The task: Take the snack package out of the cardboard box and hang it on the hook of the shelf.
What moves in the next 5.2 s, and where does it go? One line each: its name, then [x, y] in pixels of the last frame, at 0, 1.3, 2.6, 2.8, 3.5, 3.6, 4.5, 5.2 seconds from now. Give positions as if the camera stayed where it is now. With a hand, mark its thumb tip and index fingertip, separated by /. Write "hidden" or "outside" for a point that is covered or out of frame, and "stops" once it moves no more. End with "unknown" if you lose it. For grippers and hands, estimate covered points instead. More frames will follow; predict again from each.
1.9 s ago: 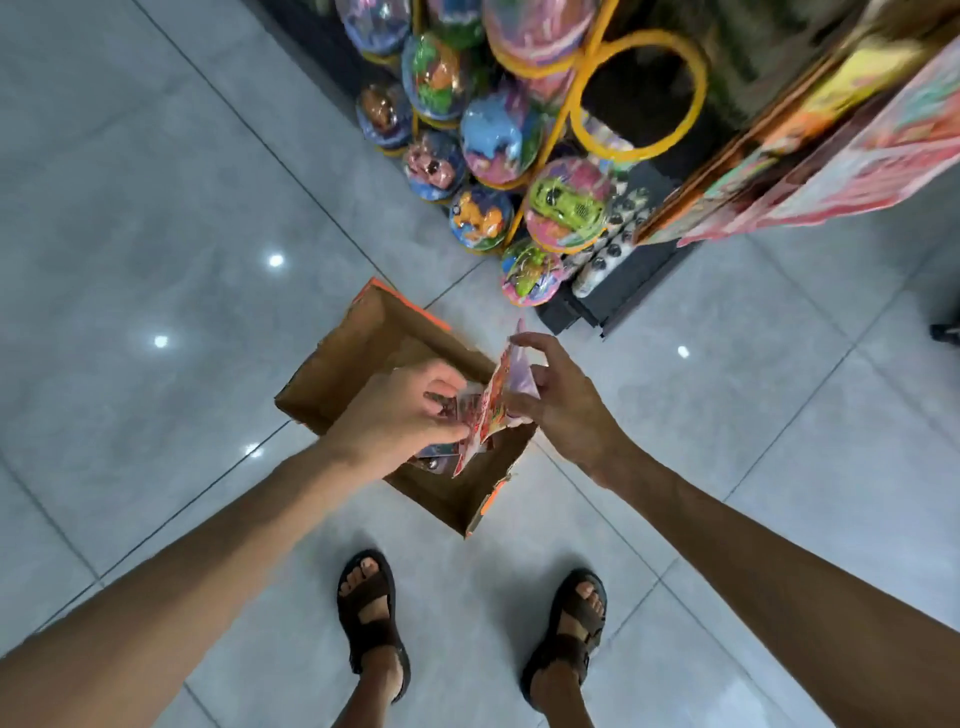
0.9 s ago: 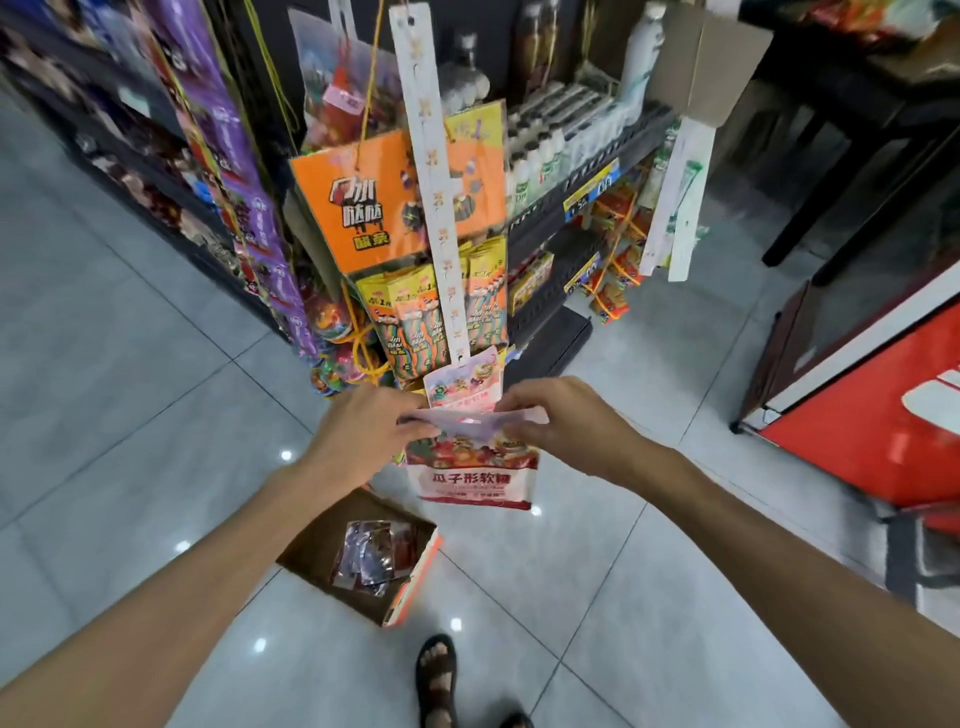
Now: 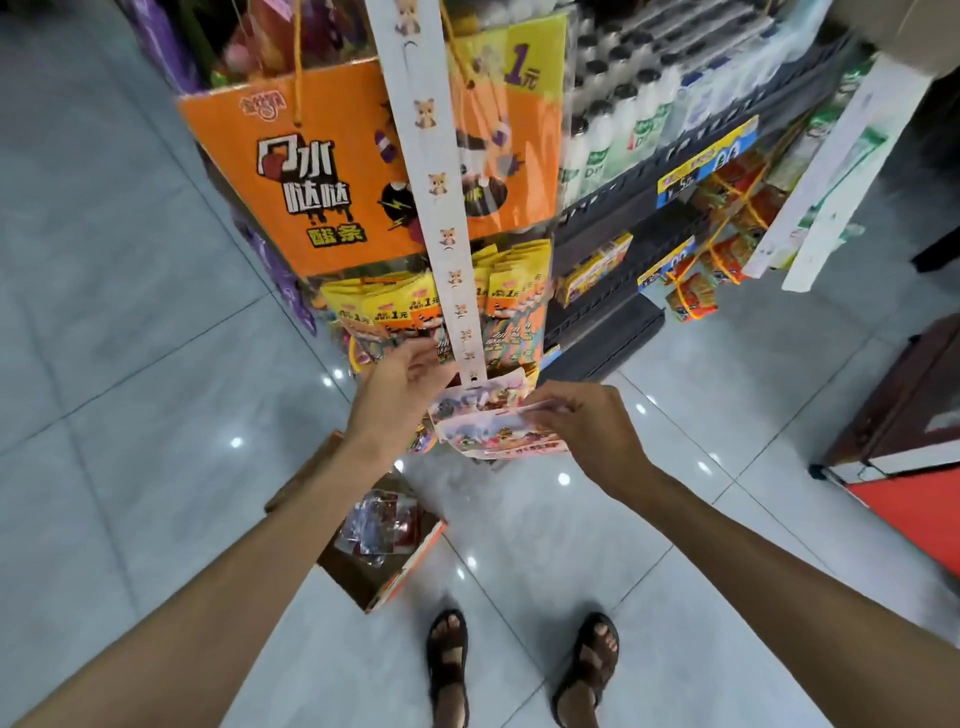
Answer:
pink gummy candy packet: [499, 432] [480, 439] [477, 410] [479, 401] [508, 389] stops
left hand: [454, 366]/[441, 346] [474, 373]/[476, 358] [455, 377]/[458, 359] [447, 386]/[448, 360] [333, 506]/[336, 507] [319, 520]/[323, 520] [372, 539]/[351, 539] [372, 536]/[368, 543]
right hand: [527, 414]/[520, 405] [493, 397]/[505, 394] [498, 395]/[505, 368] [506, 402]/[521, 376] [392, 540]/[391, 536] [372, 547]/[371, 544] [379, 535]/[385, 527] [382, 548]/[387, 532]

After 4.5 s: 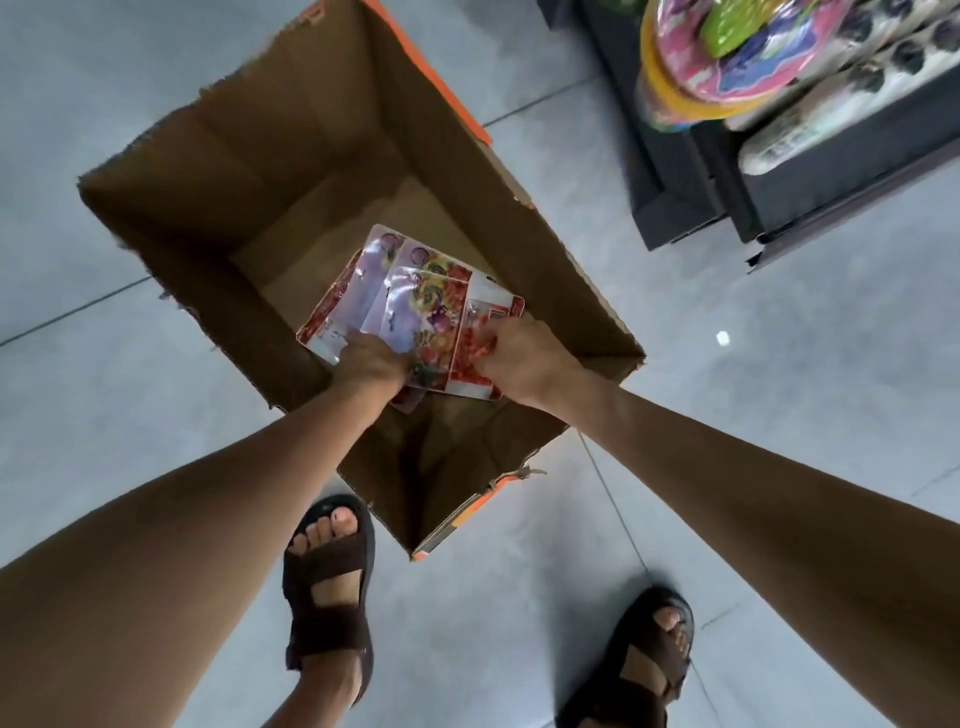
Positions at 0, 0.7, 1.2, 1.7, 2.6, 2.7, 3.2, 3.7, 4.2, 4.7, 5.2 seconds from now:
pink gummy candy packet: [447, 329] [458, 333] [558, 228] hidden hidden hidden hidden hidden hidden hidden hidden
left hand: [418, 351]/[361, 338] [429, 346]/[417, 360] [708, 112]/[654, 163] unknown
right hand: [461, 352]/[468, 333] [464, 386]/[473, 347] [695, 357]/outside unknown

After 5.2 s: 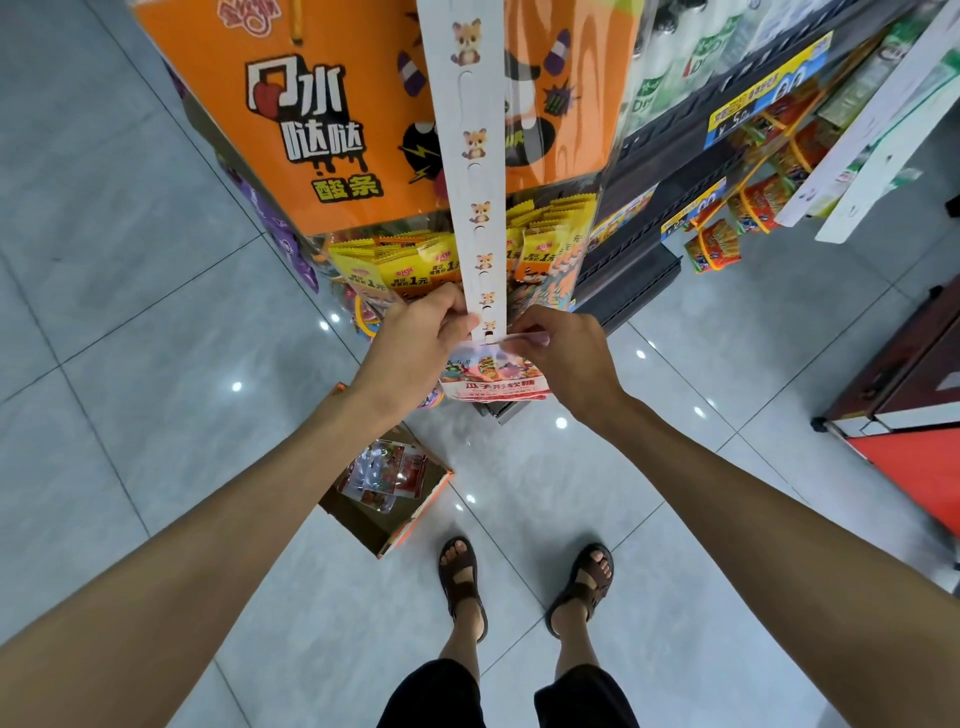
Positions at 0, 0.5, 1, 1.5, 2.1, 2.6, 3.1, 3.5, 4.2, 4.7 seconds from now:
pink gummy candy packet: [492, 371] [495, 349] [508, 352] stops
pink gummy candy packet: [390, 470] [390, 470] [390, 470] [390, 470] [390, 464] [389, 463] [345, 436] [329, 410] [446, 532] [500, 435]
left hand: [467, 317]/[469, 311] [456, 343]/[464, 320] [400, 454]/[401, 439] [313, 468]/[316, 465] [333, 476]/[341, 470] [339, 474]/[343, 471] [318, 438]/[307, 409] [284, 401]/[271, 403] [402, 503]/[366, 531] [475, 425]/[457, 427]
right hand: [508, 335]/[514, 330] [536, 341]/[543, 313] [442, 478]/[441, 467] [373, 481]/[380, 470] [369, 496]/[380, 457] [379, 479]/[381, 471] [363, 432]/[365, 430] [353, 417]/[349, 423] [530, 514]/[532, 453] [531, 426]/[528, 407]

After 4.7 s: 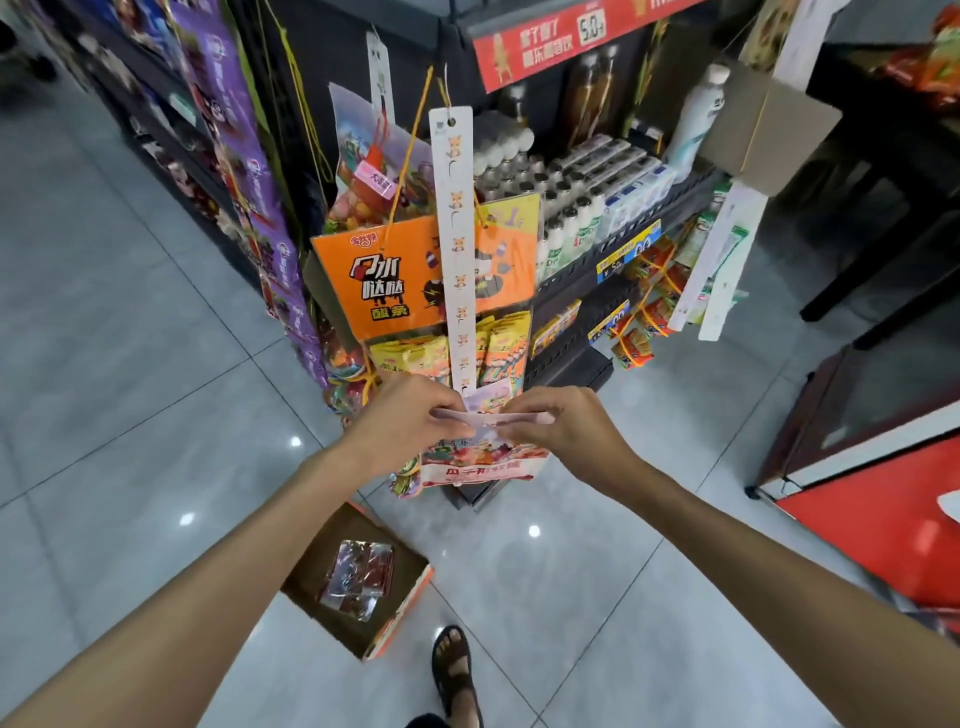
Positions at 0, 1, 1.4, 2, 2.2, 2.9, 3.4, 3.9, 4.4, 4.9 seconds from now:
pink gummy candy packet: [483, 447] [487, 419] [477, 418] [471, 425] [469, 424] [474, 400] [480, 390] stops
left hand: [470, 431]/[460, 434] [465, 363]/[460, 353] [465, 367]/[462, 352] [464, 368]/[465, 355] [462, 367]/[462, 355] [448, 383]/[450, 375] [420, 459]/[421, 457] [317, 523]/[321, 526] [299, 567]/[305, 565] [309, 576]/[312, 572]
right hand: [501, 429]/[498, 421] [507, 390]/[496, 384] [488, 386]/[486, 384] [477, 396]/[481, 384] [476, 392]/[476, 382] [501, 385]/[510, 363] [468, 492]/[464, 485] [379, 562]/[379, 540] [347, 586]/[353, 560] [354, 588]/[347, 560]

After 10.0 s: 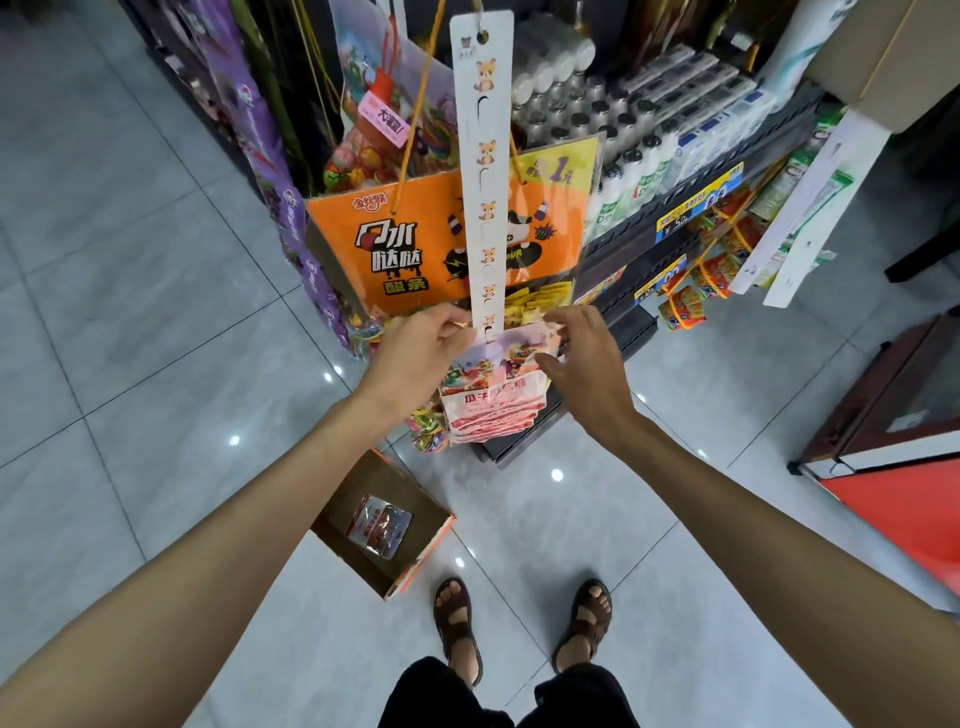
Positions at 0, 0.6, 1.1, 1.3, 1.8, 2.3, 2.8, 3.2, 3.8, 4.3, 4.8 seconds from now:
pink gummy candy packet: [379, 527] [379, 527] [379, 527] [379, 527] [379, 527] [370, 514] [348, 486] [379, 461] [506, 489] [516, 396] [514, 389]
left hand: [466, 330]/[472, 321] [390, 462]/[391, 460] [316, 497]/[322, 495] [322, 507]/[326, 505] [348, 524]/[350, 521] [352, 514]/[351, 507] [335, 469]/[325, 469] [356, 443]/[332, 450] [446, 464]/[439, 466] [463, 344]/[465, 331] [487, 283]/[489, 268]
right hand: [534, 353]/[543, 321] [442, 482]/[438, 475] [390, 512]/[392, 506] [381, 523]/[384, 517] [395, 514]/[403, 501] [370, 511]/[369, 509] [336, 472]/[320, 466] [403, 471]/[399, 469] [561, 456]/[551, 451] [548, 370]/[540, 360] [535, 337]/[528, 338]

